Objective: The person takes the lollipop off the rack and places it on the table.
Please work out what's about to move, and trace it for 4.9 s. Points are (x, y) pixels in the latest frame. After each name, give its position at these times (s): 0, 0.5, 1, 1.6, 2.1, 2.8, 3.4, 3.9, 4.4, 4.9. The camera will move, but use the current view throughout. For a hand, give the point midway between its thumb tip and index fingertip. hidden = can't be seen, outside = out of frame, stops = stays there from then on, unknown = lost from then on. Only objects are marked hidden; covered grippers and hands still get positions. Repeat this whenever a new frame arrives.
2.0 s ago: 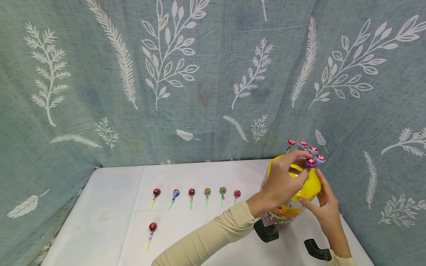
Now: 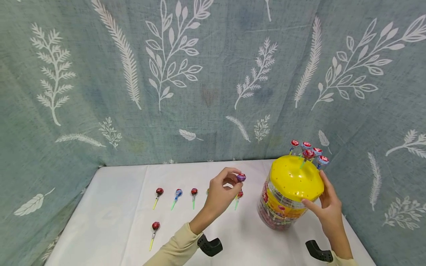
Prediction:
purple lollipop with yellow stick: (240, 180) (221, 191) (203, 203) (188, 211) (181, 217) (178, 225) stops
left hand: (234, 178) (214, 190) (197, 200) (182, 209) (174, 215) (171, 223) (169, 224) (173, 220) (188, 208) (211, 198)
right hand: (303, 185) (304, 185) (303, 185) (304, 185) (304, 185) (304, 185) (303, 185) (303, 184) (303, 178) (303, 176)

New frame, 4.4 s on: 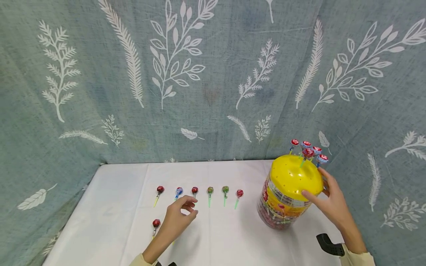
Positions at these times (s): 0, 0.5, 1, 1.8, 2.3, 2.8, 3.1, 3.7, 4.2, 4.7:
red lollipop with green stick: (308, 155) (308, 155) (308, 155) (308, 155) (308, 155) (308, 155) (309, 153) (308, 147) (302, 149) (293, 154)
left hand: (189, 206) (212, 196) (233, 184) (255, 168) (274, 161) (290, 155) (297, 153) (300, 147) (293, 149) (284, 154)

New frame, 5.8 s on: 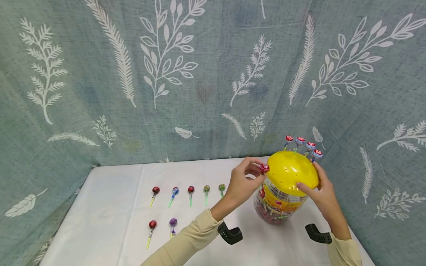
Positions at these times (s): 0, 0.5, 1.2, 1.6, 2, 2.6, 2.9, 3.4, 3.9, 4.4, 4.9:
red lollipop with green stick: (264, 170) (252, 176) (237, 189) (230, 194) (222, 199) (210, 206) (205, 210) (195, 220) (198, 223) (200, 222) (204, 218)
left hand: (256, 169) (243, 176) (229, 188) (221, 194) (212, 200) (199, 207) (194, 211) (184, 222) stops

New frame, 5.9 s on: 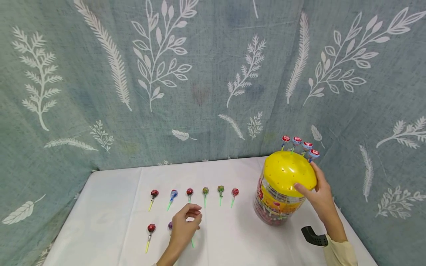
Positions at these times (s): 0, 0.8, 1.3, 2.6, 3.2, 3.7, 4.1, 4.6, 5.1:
blue lollipop with yellow stick: (313, 154) (313, 154) (313, 154) (313, 154) (315, 154) (317, 151) (317, 151) (312, 155) (305, 159)
left hand: (193, 211) (221, 191) (244, 179) (297, 156) (306, 154) (307, 152) (306, 152) (302, 155) (295, 160)

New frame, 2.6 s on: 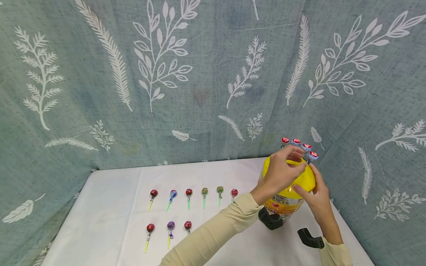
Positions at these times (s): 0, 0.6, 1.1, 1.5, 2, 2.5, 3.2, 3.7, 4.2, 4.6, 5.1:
blue lollipop with yellow stick: (313, 156) (314, 156) (316, 153) (316, 153) (310, 157) (303, 161) (291, 171) (278, 178) (262, 184) (244, 195) (220, 203)
left hand: (296, 158) (305, 155) (306, 153) (305, 153) (301, 156) (294, 162) (281, 171) (269, 178) (254, 184) (237, 193) (214, 202)

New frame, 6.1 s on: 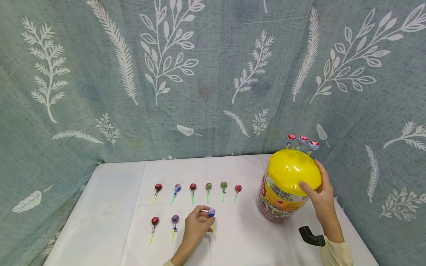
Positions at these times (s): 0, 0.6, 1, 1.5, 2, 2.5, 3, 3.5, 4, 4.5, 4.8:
blue lollipop with yellow stick: (212, 214) (214, 221) (217, 220) (216, 218) (218, 228) (218, 228) (218, 228) (218, 228) (218, 228) (218, 228) hidden
left hand: (205, 213) (206, 219) (206, 219) (206, 217) (211, 206) (222, 189) (234, 175) (248, 160) (263, 146) (276, 139) (281, 138)

